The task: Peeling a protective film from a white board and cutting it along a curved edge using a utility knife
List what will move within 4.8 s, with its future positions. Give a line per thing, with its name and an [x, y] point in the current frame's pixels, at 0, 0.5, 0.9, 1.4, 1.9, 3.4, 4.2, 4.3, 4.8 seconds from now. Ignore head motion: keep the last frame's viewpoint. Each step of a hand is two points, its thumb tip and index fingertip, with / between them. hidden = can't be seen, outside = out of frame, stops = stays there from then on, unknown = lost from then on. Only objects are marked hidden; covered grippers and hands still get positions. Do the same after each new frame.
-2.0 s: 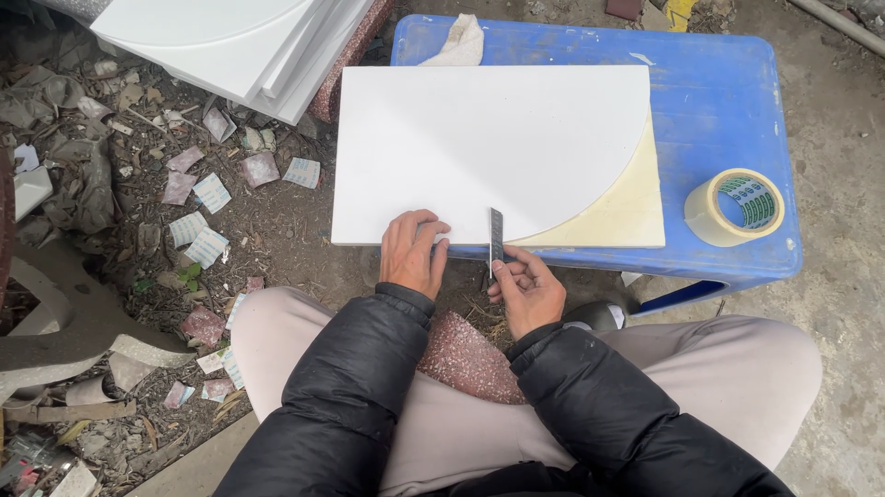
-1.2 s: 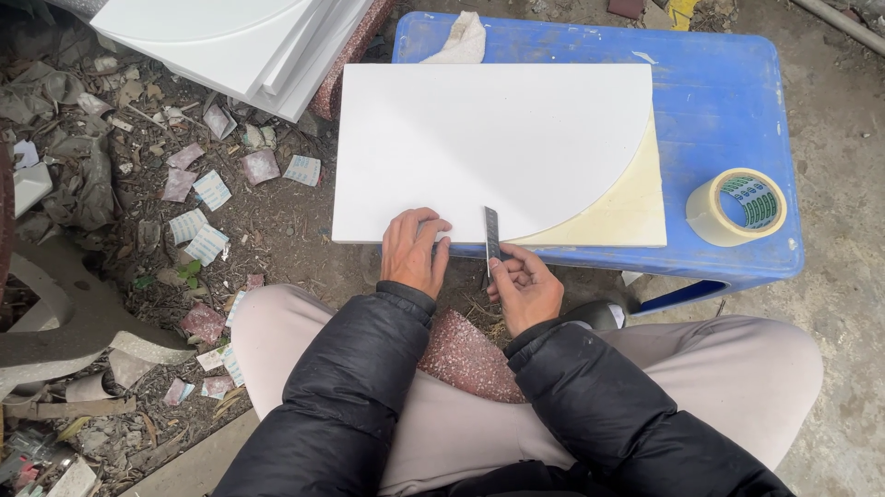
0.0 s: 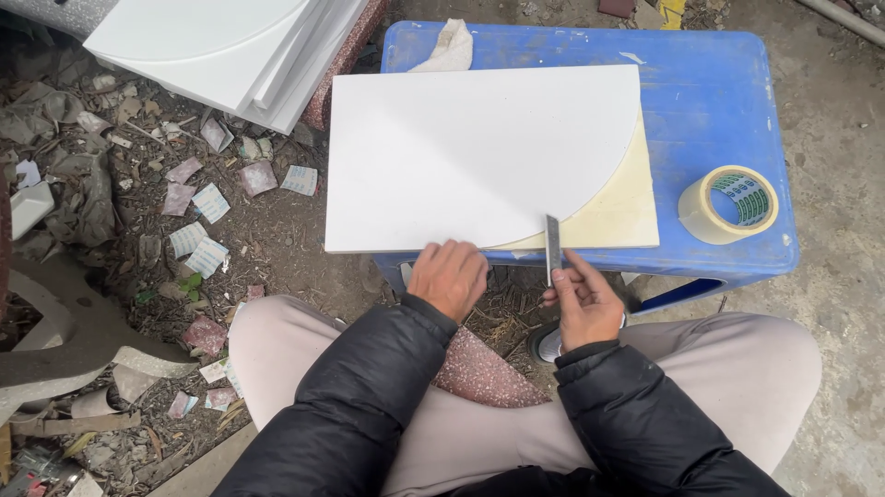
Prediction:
dark utility knife blade: [553, 247] [555, 244] [545, 244] [534, 245] [528, 245] [519, 245] [518, 248] stops
left hand: [489, 268]/[481, 264] [475, 253]/[479, 249] [485, 299]/[463, 300] [425, 305]/[435, 273] [430, 301]/[443, 292] [439, 298]/[437, 288] [431, 267]/[424, 264] stops
right hand: [557, 272]/[568, 253] [568, 263]/[572, 250] [560, 263]/[564, 248] [552, 260]/[554, 246] [544, 261]/[546, 247] [536, 262]/[536, 249] [534, 266]/[534, 252] stops

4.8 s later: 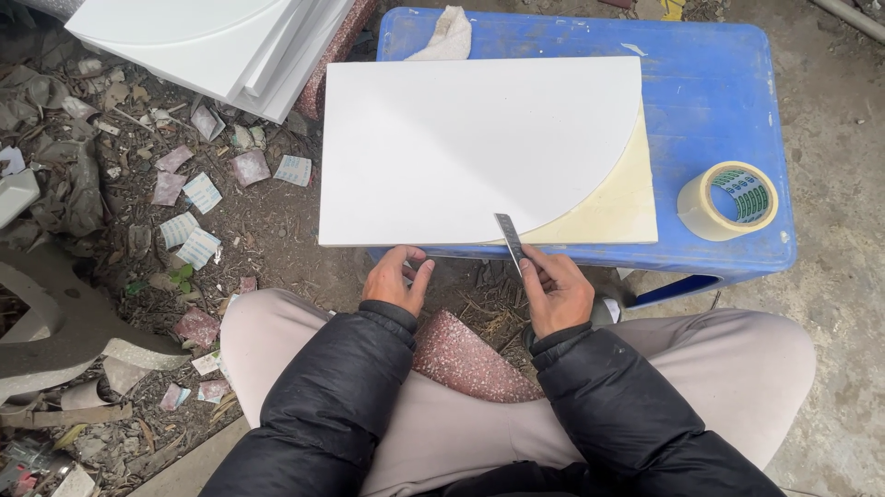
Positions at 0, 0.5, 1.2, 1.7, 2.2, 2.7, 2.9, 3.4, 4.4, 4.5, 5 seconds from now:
dark utility knife blade: [512, 243] [505, 244] [499, 242] [493, 245] [479, 246] [574, 232] [566, 231] stops
left hand: [428, 260]/[421, 257] [427, 260]/[421, 257] [428, 261]/[422, 257] [415, 242]/[423, 261] [420, 244]/[422, 261] [509, 291]/[494, 286] [479, 240]/[483, 231] [491, 271]/[497, 257] [487, 278]/[494, 270] [478, 251]/[480, 239] [476, 258]/[471, 256]
right hand: [527, 261]/[528, 248] [522, 262]/[522, 249] [515, 260]/[514, 247] [510, 263]/[509, 250] [497, 266]/[495, 252] [589, 259]/[592, 243] [581, 256]/[583, 242] stops

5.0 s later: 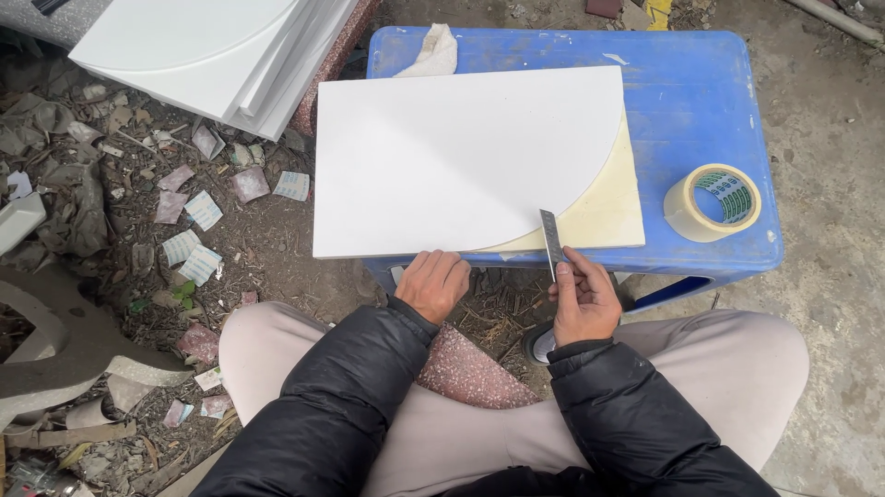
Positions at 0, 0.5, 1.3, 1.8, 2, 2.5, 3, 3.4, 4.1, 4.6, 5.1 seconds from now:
dark utility knife blade: [552, 243] [503, 256] [483, 245] [481, 244] [480, 246] [472, 244] [564, 234] [560, 229] [589, 225] [602, 224] [602, 221]
left hand: [470, 268]/[465, 266] [464, 254]/[463, 249] [447, 254]/[439, 238] [446, 253]/[439, 238] [446, 253]/[438, 237] [447, 254]/[438, 237] [469, 250]/[468, 248] [467, 245]/[458, 226] [510, 259]/[508, 233] [498, 263]/[500, 242] [510, 262]/[513, 241]
right hand: [567, 264]/[570, 250] [515, 280]/[528, 257] [489, 265]/[494, 252] [488, 267]/[491, 252] [487, 268]/[490, 254] [480, 266]/[482, 252] [565, 262]/[583, 245] [563, 256]/[582, 237] [588, 248]/[610, 233] [602, 247]/[622, 231] [602, 246]/[623, 229]

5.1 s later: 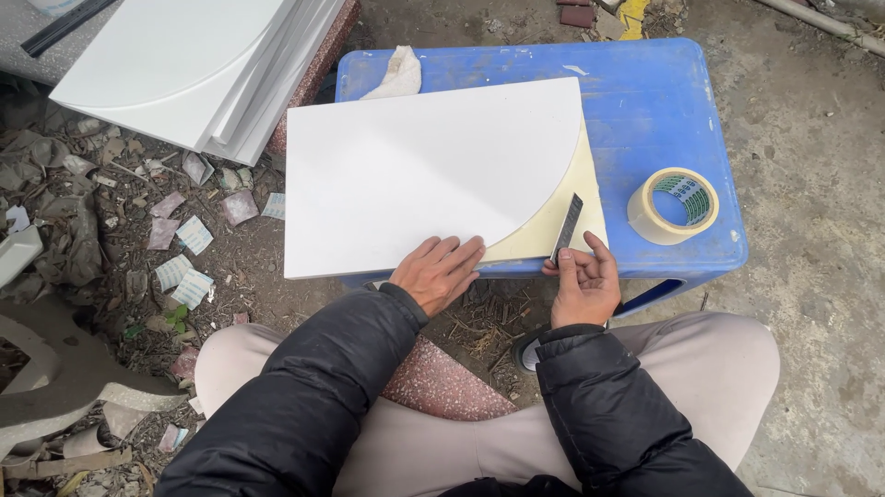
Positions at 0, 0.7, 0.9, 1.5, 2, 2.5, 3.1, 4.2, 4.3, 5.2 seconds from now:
dark utility knife blade: [567, 229] [568, 232] [565, 231] [544, 235] [537, 238] [534, 237] [494, 248] [491, 250] stops
left hand: [479, 273]/[481, 252] [425, 287]/[430, 267] [442, 279]/[443, 263] [480, 260]/[483, 258] [479, 253]/[478, 255] [476, 255]/[475, 254] [459, 269]/[458, 251] stops
right hand: [568, 253]/[588, 235] [569, 255]/[590, 238] [565, 254]/[587, 237] [546, 259]/[566, 240] [541, 261]/[557, 242] [538, 261]/[555, 241] [504, 270]/[507, 255] stops

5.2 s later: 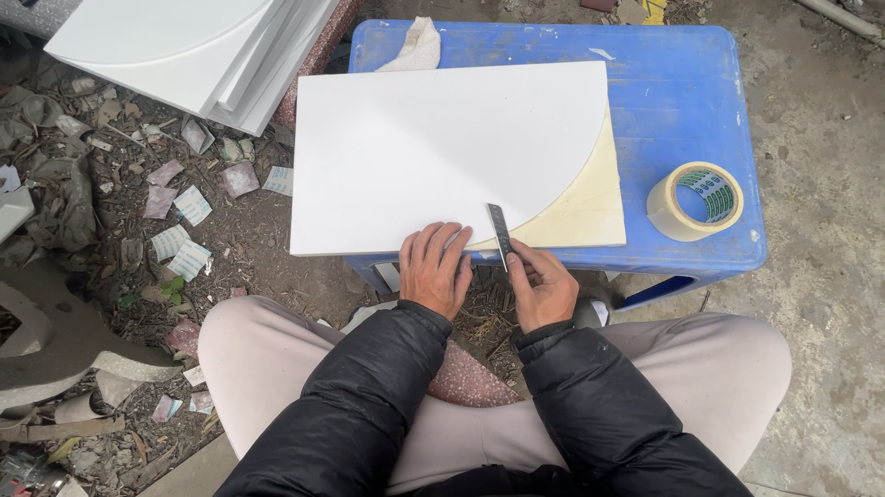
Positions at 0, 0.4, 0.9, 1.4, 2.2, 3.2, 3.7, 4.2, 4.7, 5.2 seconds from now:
dark utility knife blade: [501, 236] [500, 238] [497, 239] [536, 225] [507, 234] [498, 239] [496, 239] [548, 223] stops
left hand: [465, 255]/[470, 231] [464, 255]/[470, 232] [470, 256]/[470, 233] [491, 240]/[494, 237] [473, 285]/[485, 278] [473, 276]/[456, 284] [457, 277]/[462, 268] [489, 253]/[482, 239] [501, 275]/[496, 274] [491, 280]/[491, 268]
right hand: [515, 256]/[516, 241] [514, 258]/[515, 243] [512, 258]/[512, 243] [546, 249]/[550, 235] [521, 256]/[522, 242] [515, 258]/[514, 244] [512, 257]/[511, 243] [557, 249]/[561, 232] [549, 251]/[549, 236] [551, 248]/[557, 232]

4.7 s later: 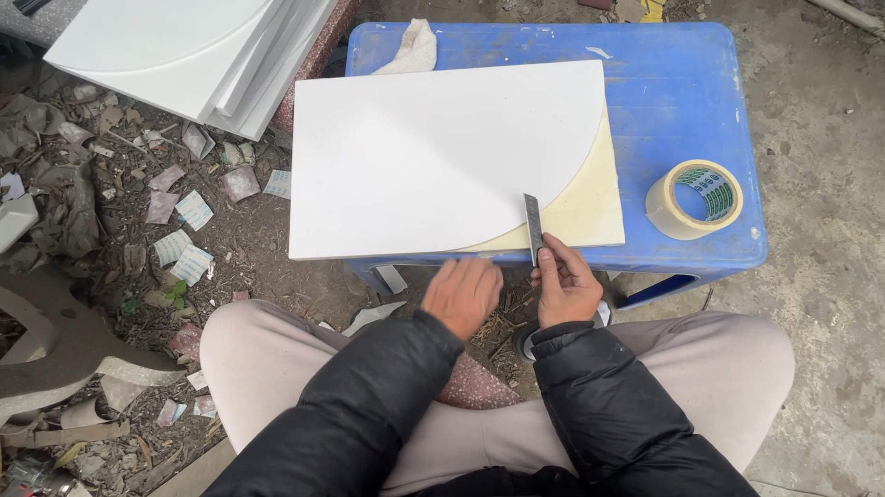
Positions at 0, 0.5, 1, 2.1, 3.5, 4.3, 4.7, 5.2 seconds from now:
dark utility knife blade: [534, 229] [540, 226] [580, 217] [629, 174] stops
white board with curved taped corner: [454, 159] [454, 159] [454, 159] [454, 161] [437, 171] [409, 148] [397, 135] [380, 153]
left hand: [501, 277]/[495, 276] [490, 283]/[490, 270] [479, 245]/[480, 242] [409, 271]/[425, 255] [272, 201]/[281, 206] [359, 189]/[371, 182] [339, 159]/[360, 158] [331, 177]/[338, 169]
right hand: [549, 253]/[548, 237] [550, 250]/[556, 234] [587, 243]/[594, 228] [610, 229]/[630, 215] [574, 253]/[560, 256] [575, 196]/[570, 244] [570, 162]/[572, 224] [507, 204]/[511, 271]

